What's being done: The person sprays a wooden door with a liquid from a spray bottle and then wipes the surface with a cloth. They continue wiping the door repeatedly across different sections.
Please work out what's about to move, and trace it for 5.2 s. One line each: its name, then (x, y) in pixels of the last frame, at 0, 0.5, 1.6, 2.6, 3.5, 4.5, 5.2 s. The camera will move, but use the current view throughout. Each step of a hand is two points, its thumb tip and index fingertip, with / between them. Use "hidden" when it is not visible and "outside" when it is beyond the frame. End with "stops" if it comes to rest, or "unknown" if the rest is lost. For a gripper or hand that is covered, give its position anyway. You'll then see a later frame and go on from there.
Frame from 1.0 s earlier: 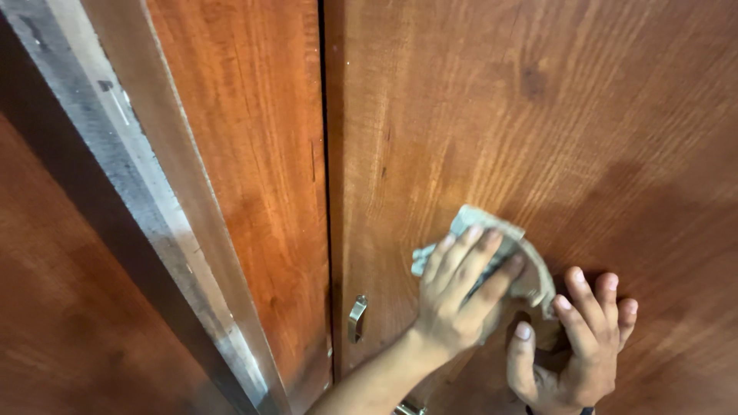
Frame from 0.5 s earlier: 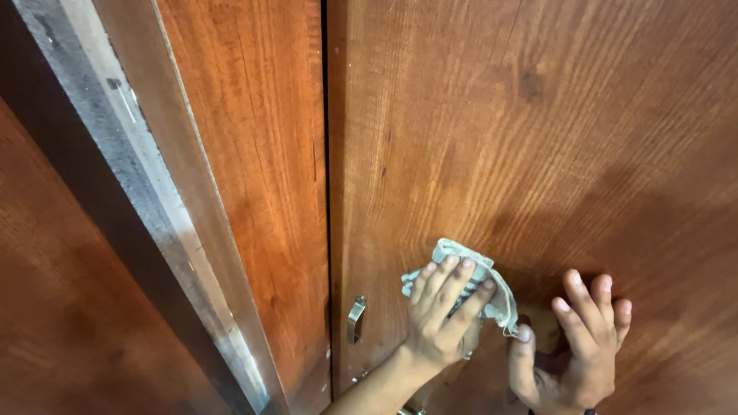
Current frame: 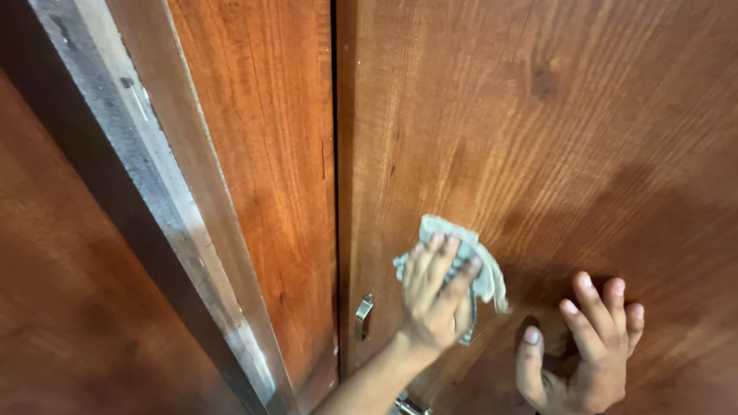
pale green striped cloth: (452, 267) (447, 200) (418, 218) (392, 253) (468, 321) (530, 231) (597, 240)
left hand: (462, 282)/(476, 252) (450, 218)/(466, 185) (426, 229)/(435, 198) (403, 266)/(404, 241) (480, 340)/(494, 318) (549, 256)/(561, 224) (597, 285)/(621, 254)
right hand: (536, 322)/(570, 303) (537, 321)/(569, 302) (540, 326)/(569, 306) (534, 325)/(564, 306) (534, 327)/(569, 306) (662, 365)/(725, 355) (666, 367)/(731, 357)

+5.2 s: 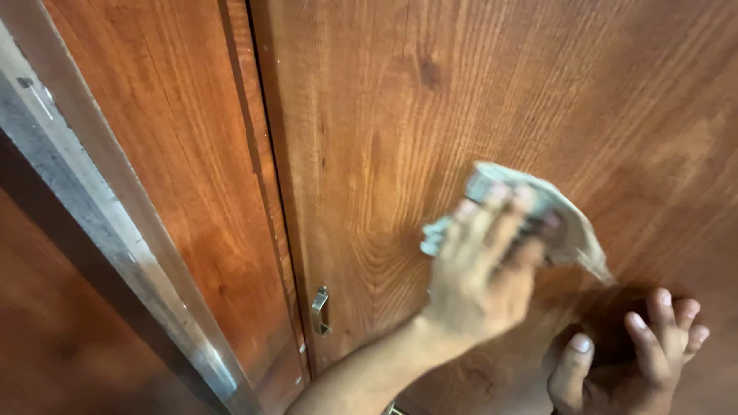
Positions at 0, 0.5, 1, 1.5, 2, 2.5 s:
pale green striped cloth: (517, 221) (468, 231) (418, 276) (432, 295) (450, 284) (500, 317)
left hand: (520, 263)/(537, 232) (482, 260)/(486, 232) (433, 298)/(440, 274) (449, 315)/(458, 295) (466, 305)/(477, 287) (517, 334)/(535, 311)
right hand: (587, 333)/(638, 318) (588, 335)/(631, 321) (586, 337)/(623, 322) (580, 335)/(613, 321) (594, 353)/(627, 339) outside

